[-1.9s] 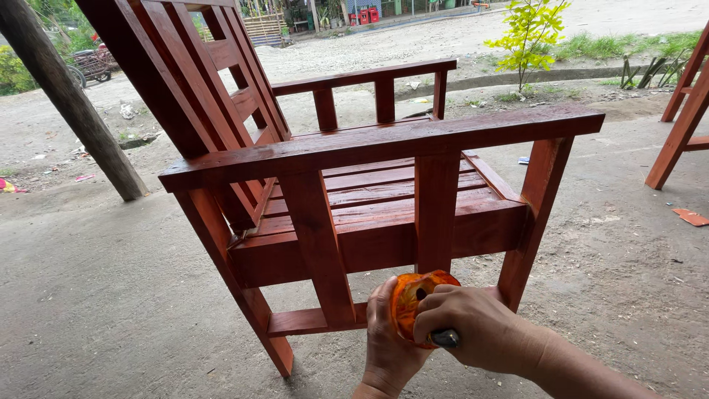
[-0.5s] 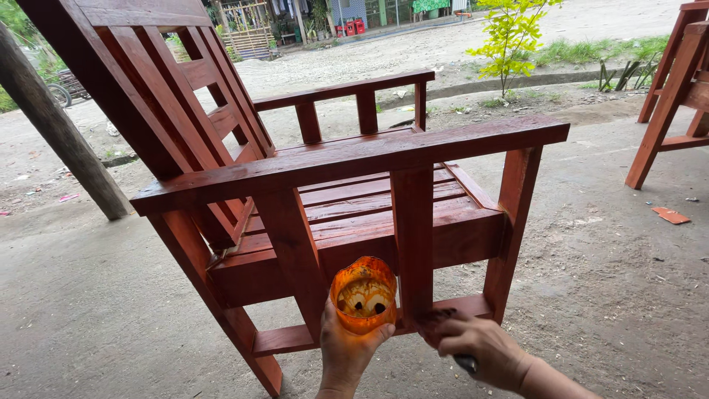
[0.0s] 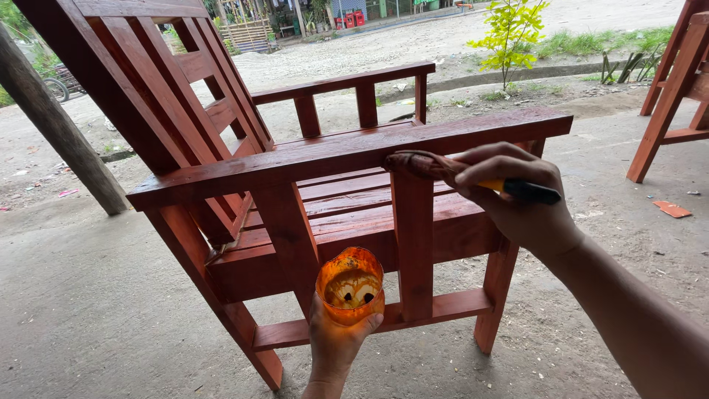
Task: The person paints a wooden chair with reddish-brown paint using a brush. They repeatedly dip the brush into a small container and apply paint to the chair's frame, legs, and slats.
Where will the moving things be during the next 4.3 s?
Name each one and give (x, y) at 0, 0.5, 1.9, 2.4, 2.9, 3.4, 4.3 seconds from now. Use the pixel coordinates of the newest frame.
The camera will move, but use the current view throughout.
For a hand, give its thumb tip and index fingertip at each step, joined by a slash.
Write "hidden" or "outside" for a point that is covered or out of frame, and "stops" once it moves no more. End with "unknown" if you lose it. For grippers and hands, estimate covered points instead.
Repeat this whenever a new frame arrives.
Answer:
orange plastic paint cup: (350, 287) (349, 290) (350, 287) (339, 293) (340, 289) (343, 283) (317, 295)
paintbrush with yellow and black handle: (471, 177) (447, 302) (485, 230) (450, 335) (464, 195) (455, 182) (456, 183)
left hand: (383, 311)/(338, 278) (380, 313)/(337, 282) (381, 311)/(337, 281) (371, 316)/(330, 286) (370, 313)/(326, 277) (372, 304)/(328, 268) (348, 318)/(302, 278)
right hand: (459, 189)/(460, 184) (444, 311)/(447, 311) (475, 243)/(468, 236) (454, 354)/(447, 352) (449, 208)/(449, 202) (442, 193)/(447, 187) (437, 187)/(445, 192)

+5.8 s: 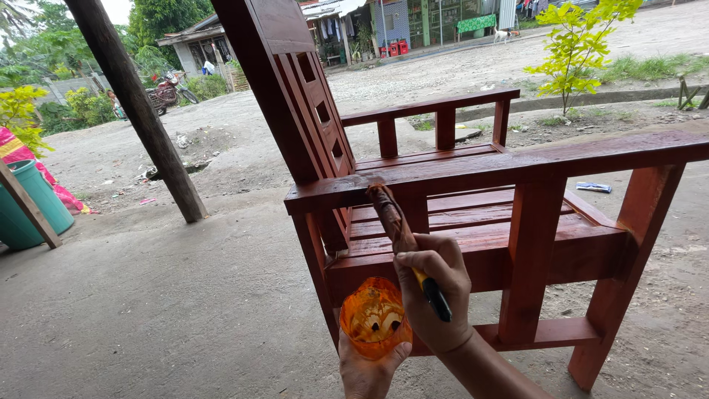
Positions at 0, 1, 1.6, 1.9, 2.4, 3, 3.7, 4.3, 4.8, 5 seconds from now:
orange plastic paint cup: (374, 319) (375, 307) (377, 307) (376, 308) (369, 307) (337, 307) (350, 313) (362, 312) (367, 315) (386, 315)
paintbrush with yellow and black handle: (408, 253) (467, 307) (478, 336) (470, 358) (472, 347) (396, 395) (388, 392) (501, 388) (396, 397) outside
left hand: (406, 338)/(364, 307) (412, 326)/(358, 303) (413, 325)/(366, 301) (412, 325)/(363, 302) (404, 325)/(355, 300) (371, 327)/(324, 306) (383, 339)/(338, 315) (396, 334)/(352, 306) (399, 340)/(343, 307) (419, 345)/(373, 311)
right hand: (393, 257)/(400, 257) (455, 313)/(459, 311) (471, 337)/(477, 336) (459, 357)/(464, 351) (462, 343)/(468, 340) outside (377, 397)/(377, 395) (489, 392)/(491, 391) (380, 398)/(383, 397) outside

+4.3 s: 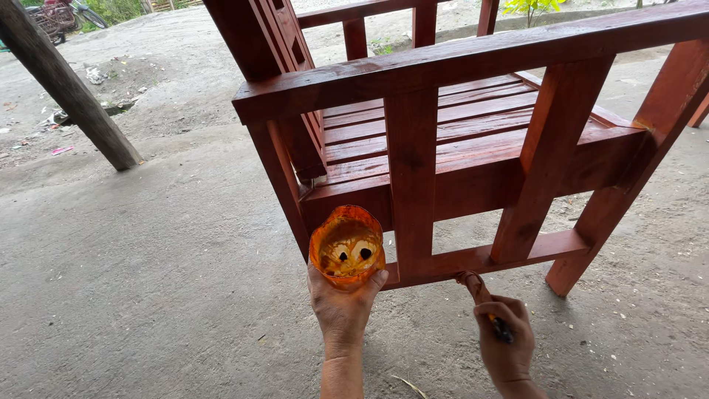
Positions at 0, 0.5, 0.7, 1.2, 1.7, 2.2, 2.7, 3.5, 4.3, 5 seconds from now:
orange plastic paint cup: (347, 248) (353, 251) (374, 248) (411, 251) (416, 249) (450, 255) (471, 262) (462, 259) (430, 260) (415, 248)
paintbrush with yellow and black handle: (486, 306) (386, 329) (405, 336) (526, 295) (474, 306) (576, 281) (600, 279) (537, 295) (508, 300) (456, 273)
left hand: (388, 267)/(335, 243) (390, 273)/(324, 244) (414, 276)/(359, 245) (452, 283)/(401, 241) (455, 283)/(401, 240) (484, 289)/(430, 241) (508, 300)/(451, 248) (494, 295)/(439, 245) (467, 291)/(412, 248) (457, 277)/(399, 236)
right hand: (475, 311)/(477, 309) (369, 332)/(372, 330) (385, 335)/(387, 335) (518, 294)/(522, 293) (457, 306)/(461, 305) (561, 274)/(566, 271) (586, 265)/(591, 267) (522, 286)/(528, 285) (488, 294)/(494, 294) (459, 268)/(451, 273)

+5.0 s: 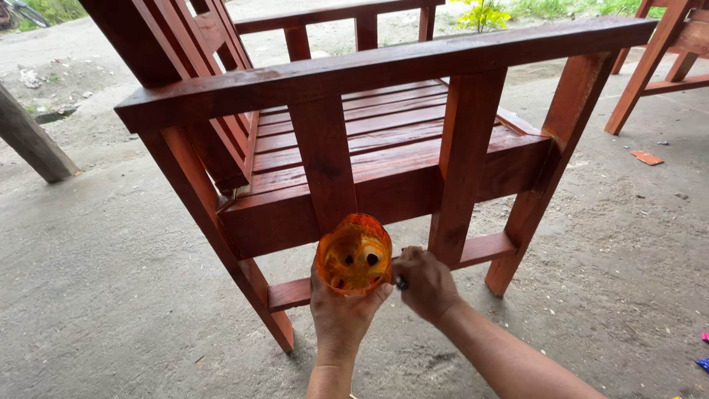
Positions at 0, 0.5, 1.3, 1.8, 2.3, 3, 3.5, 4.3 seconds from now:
orange plastic paint cup: (353, 256) (335, 257) (318, 258) (317, 267) (329, 307) (325, 327) (286, 340) (236, 359)
paintbrush with yellow and black handle: (400, 278) (407, 272) (399, 270) (401, 254) (377, 271) (342, 323) (362, 310) (318, 327)
left hand: (394, 283)/(338, 244) (375, 282)/(323, 246) (359, 279)/(315, 250) (357, 289)/(305, 258) (345, 321)/(298, 284) (349, 344)/(299, 302) (312, 352)/(246, 331) (279, 364)/(193, 381)
right hand: (402, 273)/(395, 278) (416, 272)/(406, 279) (388, 264)/(390, 262) (394, 254)/(394, 253) (373, 292)/(376, 289) (341, 341)/(336, 339) (378, 299)/(375, 300) (329, 309)/(326, 308)

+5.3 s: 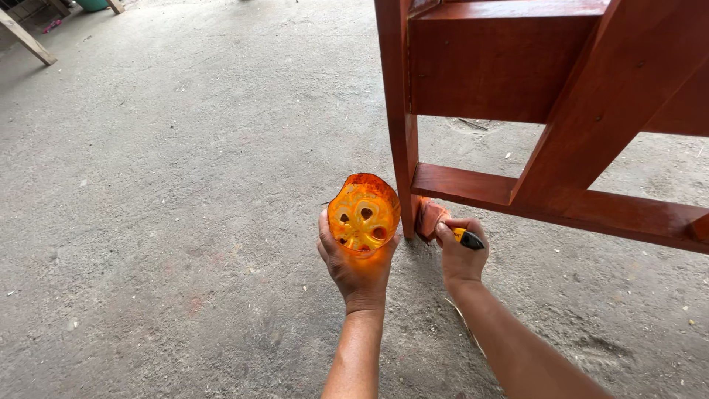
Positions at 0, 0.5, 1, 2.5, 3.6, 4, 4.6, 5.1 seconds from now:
orange plastic paint cup: (363, 216) (371, 212) (369, 212) (363, 209) (349, 187) (368, 131) (371, 138) (383, 133)
paintbrush with yellow and black handle: (448, 229) (462, 254) (448, 230) (462, 238) (421, 258) (458, 168) (431, 253) (470, 271)
left hand: (399, 239)/(322, 213) (406, 234)/(329, 207) (406, 234)/(328, 208) (398, 230)/(321, 204) (386, 213)/(301, 184) (403, 155)/(311, 126) (405, 174)/(320, 130) (415, 164)/(331, 123)
right hand: (436, 210)/(444, 211) (453, 244)/(464, 239) (472, 226)/(468, 224) (461, 224)/(469, 217) (419, 264)/(408, 263) (447, 179)/(446, 171) (434, 266)/(427, 261) (462, 282)/(459, 280)

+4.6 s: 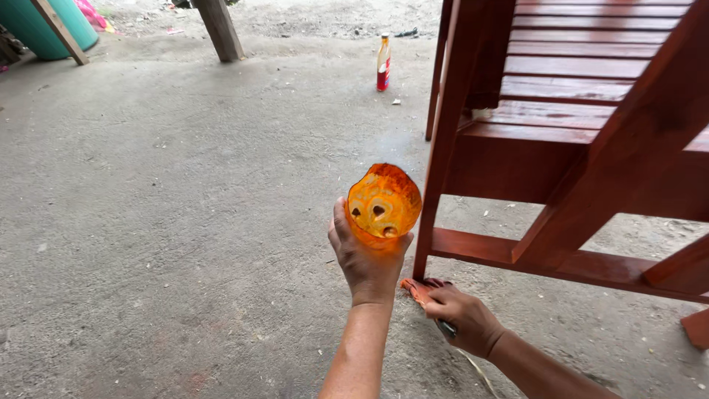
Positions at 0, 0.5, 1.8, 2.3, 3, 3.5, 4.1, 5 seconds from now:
orange plastic paint cup: (383, 205) (394, 201) (358, 172) (378, 176) (371, 181) (381, 182) (381, 182) (378, 173)
paintbrush with yellow and black handle: (432, 306) (467, 320) (479, 266) (470, 241) (488, 246) (467, 255) (476, 224) (490, 230)
left hand: (413, 236)/(338, 199) (423, 228)/(348, 192) (396, 205)/(309, 170) (411, 211)/(329, 168) (407, 215)/(326, 175) (417, 213)/(338, 172) (420, 214)/(341, 174) (419, 207)/(336, 169)
right hand: (435, 318)/(430, 314) (461, 332)/(459, 330) (466, 265)/(466, 265) (459, 234)/(460, 233) (479, 243)/(485, 240) (451, 260)/(453, 261) (460, 221)/(466, 220) (481, 223)/(489, 221)

